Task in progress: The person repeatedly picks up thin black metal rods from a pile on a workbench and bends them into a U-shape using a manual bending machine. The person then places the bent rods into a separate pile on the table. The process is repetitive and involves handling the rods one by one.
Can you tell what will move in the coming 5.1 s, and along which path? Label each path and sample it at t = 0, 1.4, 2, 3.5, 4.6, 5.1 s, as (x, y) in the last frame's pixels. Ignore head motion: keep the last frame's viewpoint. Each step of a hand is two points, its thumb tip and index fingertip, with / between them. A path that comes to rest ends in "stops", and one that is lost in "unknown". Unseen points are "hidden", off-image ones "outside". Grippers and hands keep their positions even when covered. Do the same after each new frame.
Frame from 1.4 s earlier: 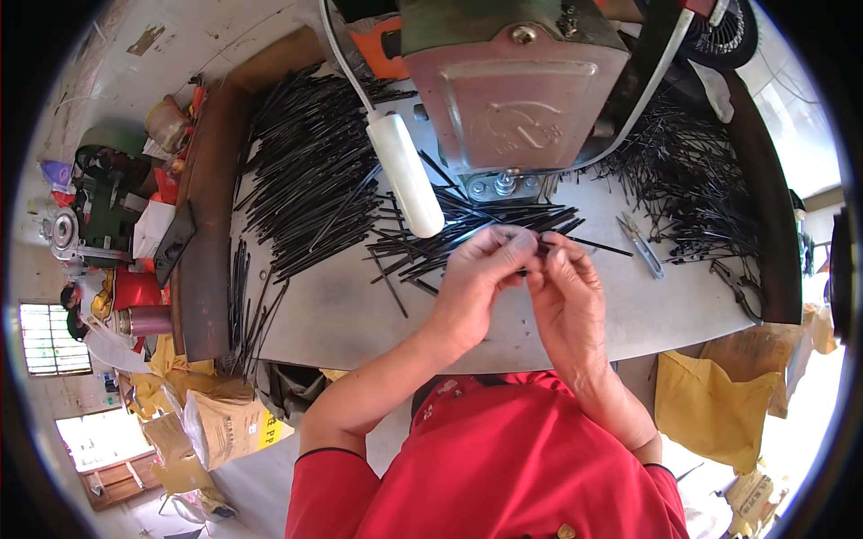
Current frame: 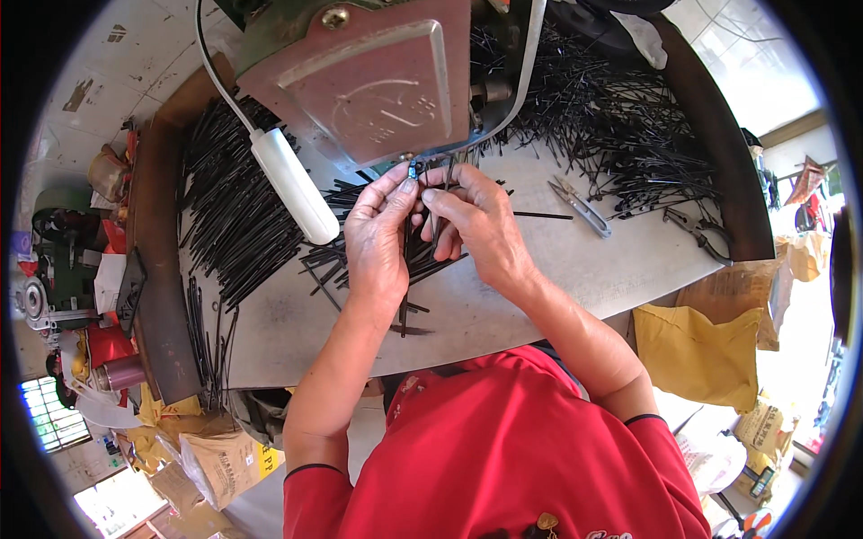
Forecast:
hinged black metal rod assembly: (406, 249) (411, 254) (421, 260) (412, 164) (416, 163) (409, 162)
left hand: (410, 184)/(406, 169) (409, 181)/(408, 169) (414, 226)/(409, 206) (373, 181)/(363, 179) (377, 179)/(372, 179) (365, 174)/(354, 167)
right hand: (436, 194)/(427, 190) (431, 196)/(426, 194) (425, 199)/(428, 204) (483, 152)/(473, 156) (484, 151)/(475, 157) (484, 130)/(471, 135)

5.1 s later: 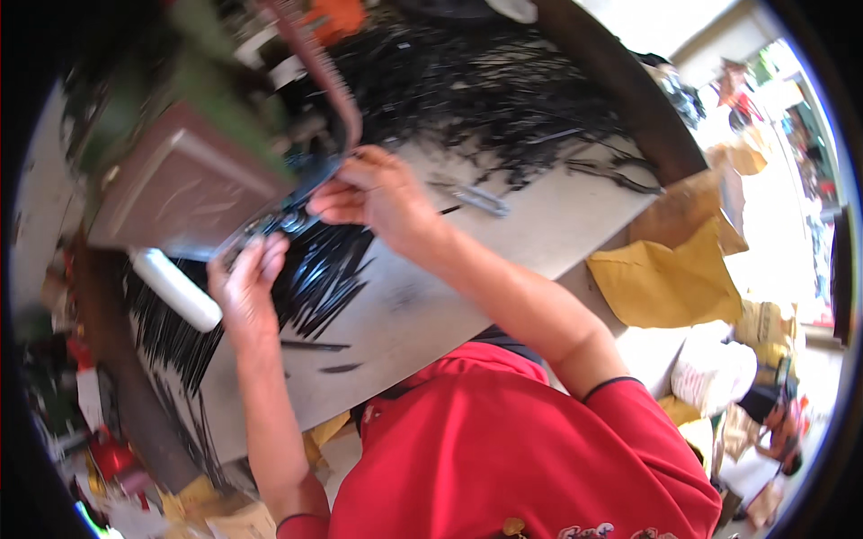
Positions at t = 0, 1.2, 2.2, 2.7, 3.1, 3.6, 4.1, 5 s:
hinged black metal rod assembly: (286, 213) (312, 301) (308, 299) (309, 299) (313, 299) (335, 302) (332, 291) (341, 279)
thin black wire rod: hidden hidden (371, 291) (371, 287) (376, 283) (380, 293) (381, 276) (378, 276)
left hand: (254, 238)/(246, 232) (278, 243)/(283, 239) (291, 229)/(291, 219) (290, 229)/(290, 219) (295, 237)/(294, 239) (306, 238)/(301, 244) (301, 230)/(291, 239) (306, 226)/(297, 233)
right hand: (342, 158)/(334, 166) (343, 241)/(345, 230) (309, 218)/(308, 226) (307, 220)/(306, 228) (314, 228)/(319, 237) (330, 239)/(319, 244) (323, 229)/(315, 237) (325, 226)/(315, 230)

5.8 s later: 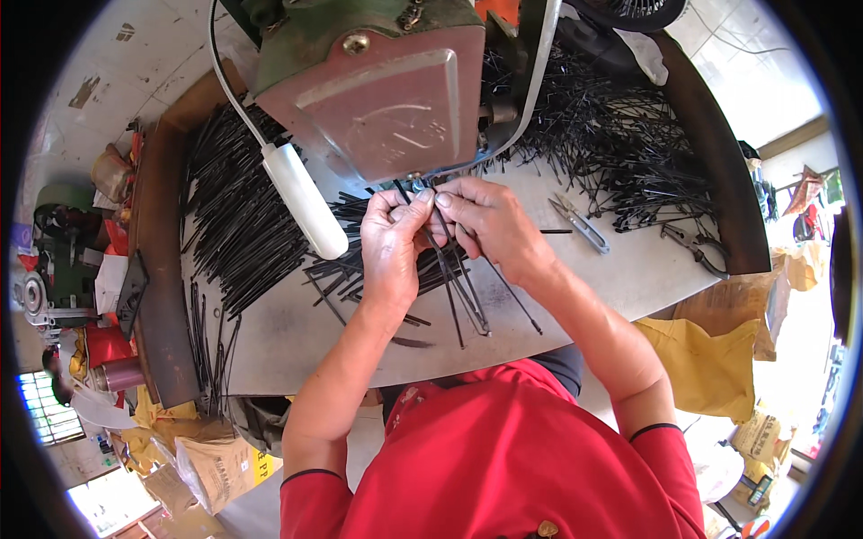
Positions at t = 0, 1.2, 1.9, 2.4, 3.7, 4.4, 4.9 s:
hinged black metal rod assembly: (446, 263) (354, 296) hidden hidden hidden hidden hidden
black-handled pliers: (694, 247) (694, 247) (694, 247) (691, 246) (634, 251) (500, 302) (490, 301)
short black metal rod: hidden hidden hidden (449, 277) (409, 247) (439, 238) (433, 242)
left hand: (427, 195)/(417, 199) (353, 222)/(346, 214) (453, 261)/(457, 239) (448, 247)/(458, 245) (412, 220)/(426, 208) (438, 246)/(430, 240) (431, 246)/(423, 242)
right hand: (446, 201)/(433, 209) (422, 256)/(414, 247) (511, 258)/(515, 251) (703, 277)/(708, 255) (632, 316)/(607, 289) (517, 346)/(511, 341) (510, 337)/(503, 336)

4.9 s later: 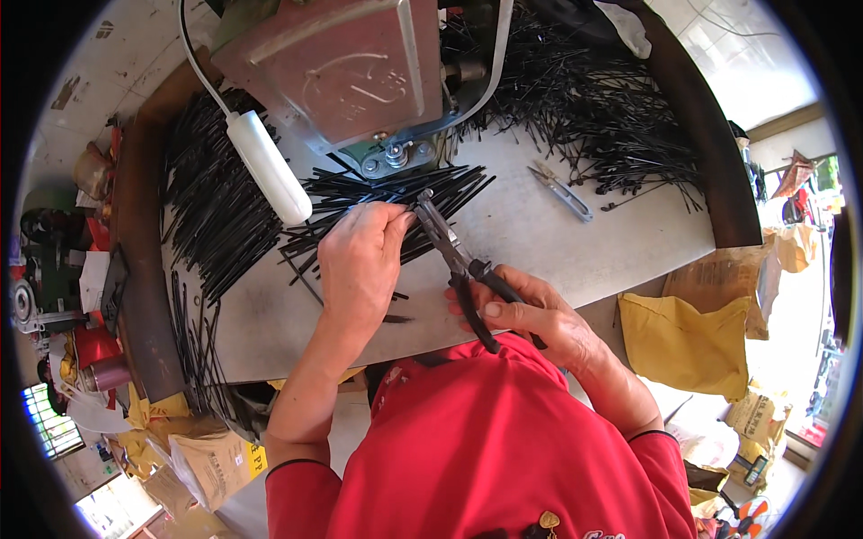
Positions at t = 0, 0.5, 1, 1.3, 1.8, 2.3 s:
black-handled pliers: (468, 269) (468, 270) (470, 272) (476, 272) (491, 263) (512, 274)
short black metal rod: (407, 212) (407, 213) (410, 215) (391, 219) (392, 234) (412, 243)
left hand: (405, 216)/(397, 212) (404, 216)/(396, 213) (404, 218)/(396, 215) (403, 220)/(395, 223) (415, 227)/(409, 230) (436, 235)/(427, 237)
right hand: (490, 307)/(483, 307) (491, 307)/(482, 304) (482, 307)/(481, 286) (494, 322)/(489, 280) (524, 307)/(518, 266) (540, 310)/(539, 272)

